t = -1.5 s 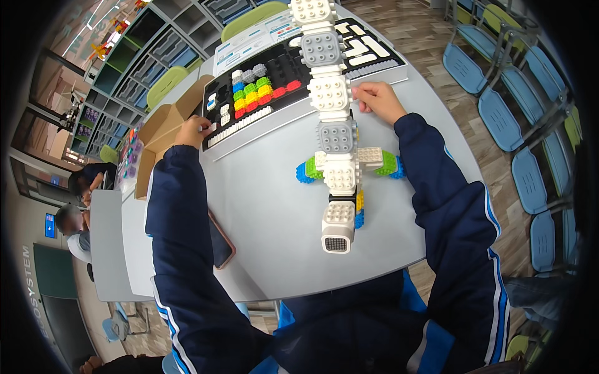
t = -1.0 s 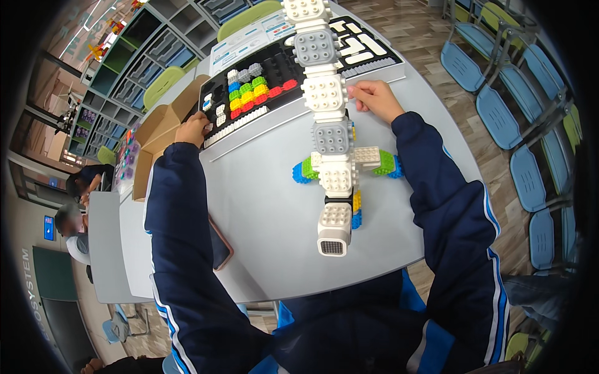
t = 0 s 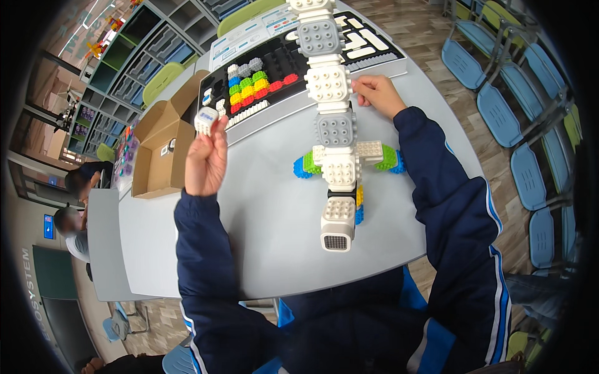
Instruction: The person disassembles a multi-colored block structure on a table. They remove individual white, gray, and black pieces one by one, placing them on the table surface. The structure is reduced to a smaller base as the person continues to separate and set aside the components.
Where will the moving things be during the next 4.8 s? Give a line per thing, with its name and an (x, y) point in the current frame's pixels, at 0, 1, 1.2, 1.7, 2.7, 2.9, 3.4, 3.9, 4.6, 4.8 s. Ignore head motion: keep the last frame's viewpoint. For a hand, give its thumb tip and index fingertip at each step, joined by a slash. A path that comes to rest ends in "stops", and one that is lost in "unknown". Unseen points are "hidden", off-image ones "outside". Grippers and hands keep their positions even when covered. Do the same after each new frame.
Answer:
small white module with round opening: (206, 120) (265, 188) (271, 197) (275, 203) (200, 114) (206, 112) (201, 117) (205, 119) (206, 124) (206, 124)
left hand: (205, 133)/(214, 116) (241, 192)/(264, 156) (247, 201)/(268, 168) (250, 206)/(277, 183) (200, 110)/(198, 113) (208, 108)/(205, 111) (204, 109)/(200, 116) (215, 114)/(200, 119) (204, 110)/(197, 115) (201, 113)/(196, 115)

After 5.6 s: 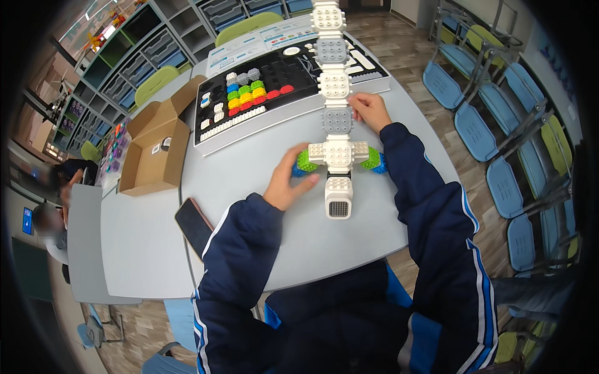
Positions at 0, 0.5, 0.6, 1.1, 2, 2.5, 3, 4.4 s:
multi-colored block structure: (338, 141) (313, 143) (308, 140) (298, 143) (284, 151) (285, 149) (279, 137) (273, 131)
white module marked 8144: hidden (278, 5) (266, 9) (255, 10) (289, 1) (296, 2) (337, 2) (359, 8)
flat white connector plate: hidden (282, 15) (270, 20) (260, 20) (289, 14) (296, 15) (332, 14) (352, 23)
left hand: (313, 173)/(307, 146) (299, 174)/(287, 158) (293, 175)/(282, 159) (288, 177)/(266, 153) (280, 174)/(263, 157) (282, 174)/(272, 158) (287, 164)/(280, 147) (289, 166)/(289, 144)
right hand: (347, 99)/(347, 108) (353, 131)/(346, 131) (344, 150)/(338, 136) (338, 164)/(334, 139) (343, 154)/(344, 160) (346, 146)/(344, 143) (372, 29)/(347, 20) (396, 0)/outside

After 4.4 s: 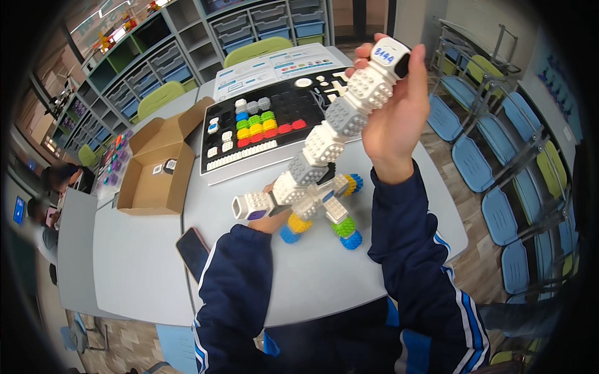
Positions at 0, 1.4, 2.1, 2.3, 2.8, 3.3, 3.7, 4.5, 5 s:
white module marked 8144: (390, 56) (395, 62) (395, 55) (402, 60) (403, 62) (425, 82) (426, 84) (423, 90) (423, 93)
flat white connector plate: (381, 71) (381, 73) (385, 69) (391, 73) (395, 76) (417, 99) (420, 101) (415, 108) (414, 111)
left hand: (293, 202)/(295, 180) (285, 208)/(284, 187) (289, 191)/(289, 173) (246, 159)/(262, 151) (257, 210)/(247, 164) (280, 210)/(272, 175) (290, 207)/(282, 174) (407, 148)/(388, 93) (405, 147)/(389, 95)
right hand: (428, 53)/(378, 36) (393, 85)/(381, 24) (397, 57)/(382, 35) (399, 60)/(385, 40) (408, 58)/(394, 46) (437, 75)/(421, 70) (441, 72)/(422, 74) (436, 70)/(420, 83) (437, 65)/(420, 87)

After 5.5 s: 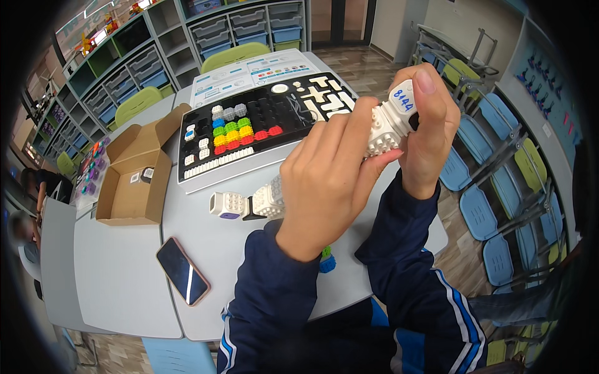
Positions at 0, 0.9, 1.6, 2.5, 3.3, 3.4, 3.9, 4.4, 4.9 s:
white module marked 8144: (404, 99) (407, 101) (409, 100) (430, 121) (387, 282) (386, 271) (359, 252) (363, 238) (364, 249)
flat white connector plate: (395, 117) (396, 118) (399, 118) (415, 142) (356, 292) (357, 280) (324, 250) (332, 245) (331, 254)
left hand: (384, 153)/(370, 102) (385, 153)/(371, 103) (387, 154)/(372, 104) (400, 179)/(363, 105) (368, 256)/(360, 238) (368, 262)/(358, 238) (363, 258)/(333, 231) (370, 241)/(323, 246) (369, 254)/(316, 254)
right hand: (421, 72)/(400, 94) (422, 68)/(402, 97) (424, 69)/(404, 98) (466, 100)/(416, 110) (374, 354)/(374, 247) (388, 349)/(371, 241) (336, 306)/(345, 226) (342, 313)/(344, 204) (331, 327)/(352, 222)

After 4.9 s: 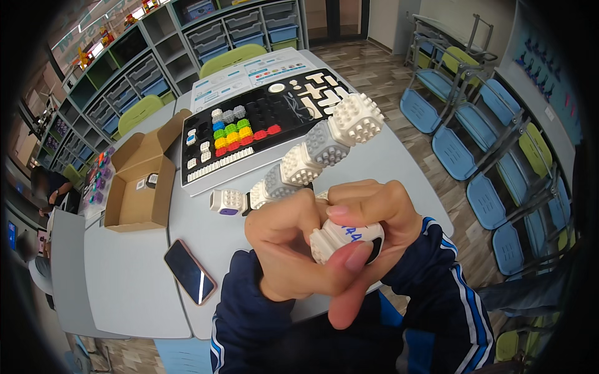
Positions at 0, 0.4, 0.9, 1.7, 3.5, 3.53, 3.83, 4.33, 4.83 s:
white module marked 8144: (355, 240) (355, 240) (357, 236) (324, 246) (372, 234) (375, 229) (379, 232) (422, 208) (381, 85)
flat white connector plate: (321, 246) (321, 245) (322, 241) hidden (342, 240) (345, 235) (349, 237) (318, 248) (185, 161)
left hand: (360, 245)/(307, 246) (356, 245)/(307, 247) (364, 243)/(309, 246) (330, 252)/(292, 228) (379, 259)/(346, 218) (383, 255)/(349, 214) (368, 246)/(351, 213) (303, 271)/(332, 233) (194, 164)/(185, 159)
right hand: (327, 320)/(337, 212) (325, 312)/(338, 209) (321, 316)/(340, 211) (305, 319)/(309, 222) (346, 286)/(378, 228) (351, 281)/(380, 222) (352, 283)/(373, 223) (463, 230)/(426, 180) (368, 89)/(371, 76)

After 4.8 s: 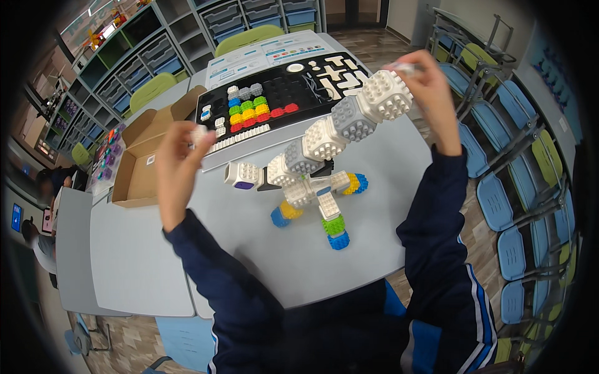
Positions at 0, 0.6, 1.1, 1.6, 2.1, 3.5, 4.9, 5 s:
multi-colored block structure: (294, 165) (294, 165) (294, 165) (294, 165) (275, 175) (273, 189) stops
white module marked 8144: (403, 69) hidden hidden hidden hidden (303, 138) stops
flat white connector plate: (199, 135) hidden hidden hidden hidden (288, 150) stops
left hand: (209, 137)/(199, 132) (287, 158)/(283, 147) (278, 157)/(277, 143) (171, 121)/(161, 108) (391, 162)/(368, 110) (389, 173)/(367, 117) unknown
right hand: (391, 72)/(394, 60) (315, 152)/(308, 135) (314, 144)/(308, 124) (453, 75)/(393, 44) (381, 116)/(385, 100) (411, 101)/(389, 118) stops

